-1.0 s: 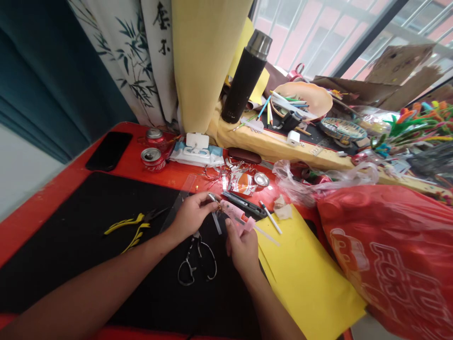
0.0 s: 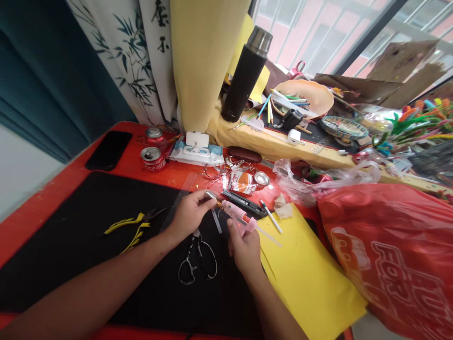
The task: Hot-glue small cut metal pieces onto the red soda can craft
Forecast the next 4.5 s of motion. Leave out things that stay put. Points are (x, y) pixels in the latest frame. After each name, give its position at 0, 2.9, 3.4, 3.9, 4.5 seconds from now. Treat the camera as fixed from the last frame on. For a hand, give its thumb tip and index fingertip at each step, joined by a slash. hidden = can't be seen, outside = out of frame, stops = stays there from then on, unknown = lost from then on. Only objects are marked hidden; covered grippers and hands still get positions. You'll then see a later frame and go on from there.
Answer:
pink hot glue gun: (239, 217) hidden (241, 216) (242, 216) (250, 212)

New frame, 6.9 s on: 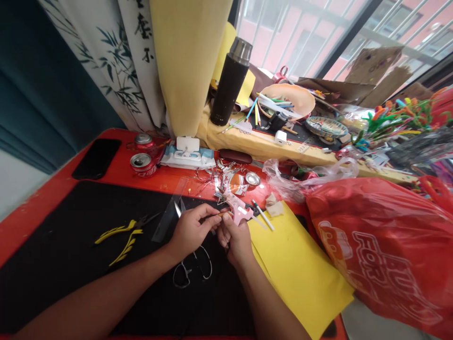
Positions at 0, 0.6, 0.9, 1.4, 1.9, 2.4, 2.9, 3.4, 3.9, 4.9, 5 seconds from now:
right hand: (224, 212)/(220, 218) (223, 212)/(227, 237) (222, 213)/(227, 236) (224, 212)/(228, 237) (221, 212)/(228, 236) (224, 211)/(227, 238) (225, 211)/(226, 237) stops

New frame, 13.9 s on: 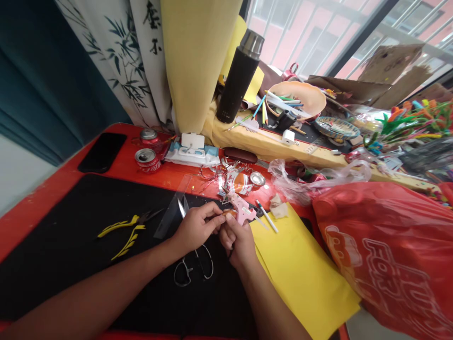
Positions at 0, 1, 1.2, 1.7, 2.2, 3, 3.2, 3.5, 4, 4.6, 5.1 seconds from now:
right hand: (228, 212)/(231, 230) (228, 212)/(231, 230) (228, 212)/(231, 231) (227, 213)/(230, 232) (227, 212)/(228, 229) (228, 213)/(227, 232) (228, 213)/(222, 219) (228, 213)/(221, 218) (228, 213)/(227, 227) (228, 213)/(226, 226) (228, 213)/(225, 222)

